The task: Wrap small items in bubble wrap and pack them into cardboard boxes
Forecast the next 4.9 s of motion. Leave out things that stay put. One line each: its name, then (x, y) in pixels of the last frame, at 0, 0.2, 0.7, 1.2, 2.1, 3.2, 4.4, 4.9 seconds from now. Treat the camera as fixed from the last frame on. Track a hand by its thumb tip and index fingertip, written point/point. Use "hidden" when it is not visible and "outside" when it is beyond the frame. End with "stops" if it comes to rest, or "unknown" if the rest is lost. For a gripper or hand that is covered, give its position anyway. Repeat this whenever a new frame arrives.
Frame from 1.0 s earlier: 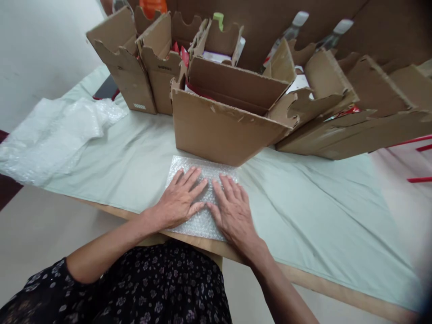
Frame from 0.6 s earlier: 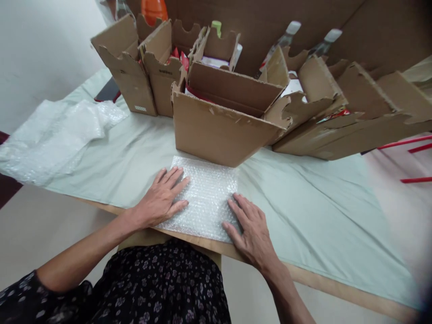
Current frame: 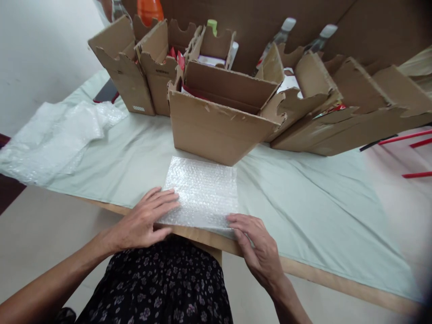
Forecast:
small bubble wrap sheet: (201, 193) (205, 206) (207, 202) (211, 203) (210, 202) (181, 189) stops
left hand: (167, 223)/(181, 206) (165, 207)/(172, 207) (178, 189)/(180, 187) (184, 184)/(186, 176) (178, 180)/(181, 171) (162, 227)/(177, 217) (166, 204)/(169, 199) (168, 200)/(170, 194)
right hand: (236, 228)/(227, 228) (241, 234)/(232, 223) (231, 219)/(233, 226) (238, 217)/(238, 225) (238, 211)/(241, 209) (186, 226)/(184, 208) (191, 203)/(186, 201) (191, 200)/(189, 195)

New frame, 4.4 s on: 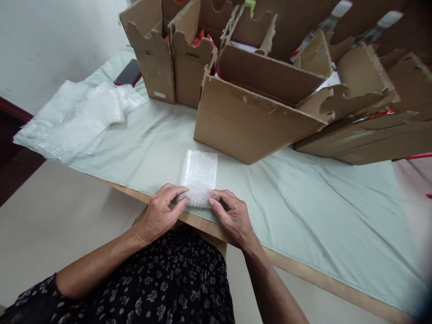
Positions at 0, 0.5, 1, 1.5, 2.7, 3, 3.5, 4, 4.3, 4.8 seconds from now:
left hand: (185, 196)/(189, 191) (187, 192)/(190, 187) (184, 197)/(190, 195) (186, 194)/(190, 191) (182, 203)/(195, 192) (181, 199)/(194, 191) (184, 197)/(194, 190) (188, 186)/(191, 180) (188, 181)/(189, 172) (190, 191)/(194, 180)
right hand: (211, 198)/(205, 195) (210, 195)/(207, 190) (207, 200)/(206, 196) (214, 211)/(211, 204) (211, 207)/(206, 195) (210, 206)/(206, 195) (213, 201)/(206, 195) (217, 192)/(213, 186) (210, 200)/(205, 190) (212, 195)/(203, 188)

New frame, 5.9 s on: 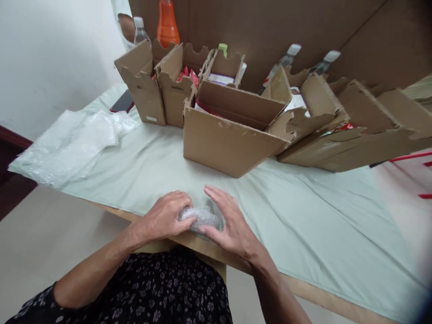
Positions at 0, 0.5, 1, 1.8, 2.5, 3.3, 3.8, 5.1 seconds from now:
small bubble wrap sheet: (200, 219) (215, 200) (217, 208) (276, 96) (232, 114) (219, 117) (220, 117) (217, 141)
left hand: (191, 214)/(188, 213) (202, 205)/(203, 185) (207, 210)/(214, 204) (209, 130)/(220, 111) (209, 130)/(219, 110) (206, 135)/(217, 113) (206, 136)/(216, 117) (205, 148)/(199, 134)
right hand: (200, 223)/(201, 193) (213, 207)/(207, 194) (217, 221)/(222, 180) (286, 102)/(291, 88) (232, 116)/(229, 113) (228, 116)/(232, 115) (236, 114)/(236, 119) (243, 163)/(251, 153)

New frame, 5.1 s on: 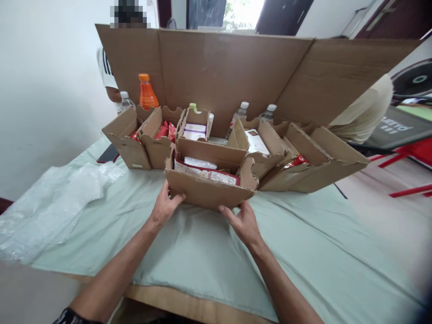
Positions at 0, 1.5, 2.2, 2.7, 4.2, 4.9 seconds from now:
cardboard box with red and white packets: (209, 178) (211, 205) (208, 189) (210, 186) (223, 151) (223, 148)
left hand: (186, 194)/(180, 179) (191, 262)/(173, 226) (214, 267)/(200, 228) (225, 272)/(214, 231) (233, 200)/(231, 185) (208, 243)/(217, 233)
right hand: (221, 204)/(227, 191) (239, 213)/(242, 193) (228, 198)/(231, 178) (226, 203)/(225, 183) (240, 195)/(235, 186) (234, 197)/(232, 189)

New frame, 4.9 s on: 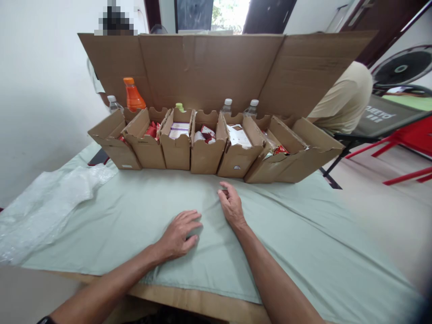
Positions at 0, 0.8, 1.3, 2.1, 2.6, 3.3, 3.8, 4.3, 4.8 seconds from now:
cardboard box with red and white packets: (207, 144) (207, 144) (206, 139) (204, 137) (205, 167) (227, 202) (232, 201) (230, 189) (231, 179)
left hand: (195, 235)/(204, 225) (192, 228)/(202, 222) (194, 227)/(202, 221) (193, 223)/(200, 218) (177, 206)/(181, 196) (183, 217)/(185, 200) (193, 230)/(193, 200) (206, 217)/(194, 186) (209, 209)/(201, 179)
right hand: (220, 189)/(219, 183) (216, 184)/(216, 179) (193, 151)/(193, 139) (197, 147)/(198, 147) (206, 183)/(209, 184) (260, 248)/(271, 215) (254, 241)/(277, 215) (248, 218)/(244, 201) (234, 212)/(237, 205)

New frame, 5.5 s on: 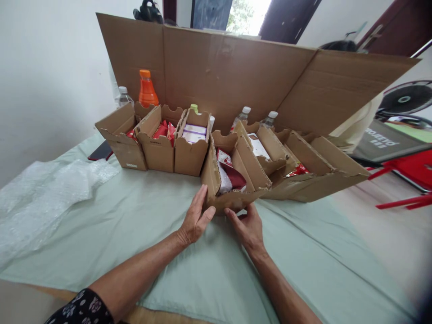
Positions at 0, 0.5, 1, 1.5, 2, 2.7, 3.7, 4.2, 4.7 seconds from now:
cardboard box with red and white packets: (233, 176) (226, 154) (227, 147) stops
cardboard box with white and purple packs: (192, 142) (192, 142) (192, 142) (192, 161) (248, 242) (219, 185) (246, 181) (242, 180) (237, 178)
left hand: (212, 207)/(208, 186) (215, 214)/(206, 188) (213, 214)/(213, 197) (173, 225)/(174, 212) (181, 249)/(174, 220) (183, 200)/(190, 190) (189, 201)/(192, 185) (190, 238)/(180, 211) (80, 217)/(85, 209)
right hand: (226, 206)/(235, 201) (222, 177)/(229, 179) (208, 159)/(207, 151) (201, 183)/(199, 183) (308, 290)/(299, 249) (242, 215)/(246, 211) (251, 217)/(253, 214) unknown

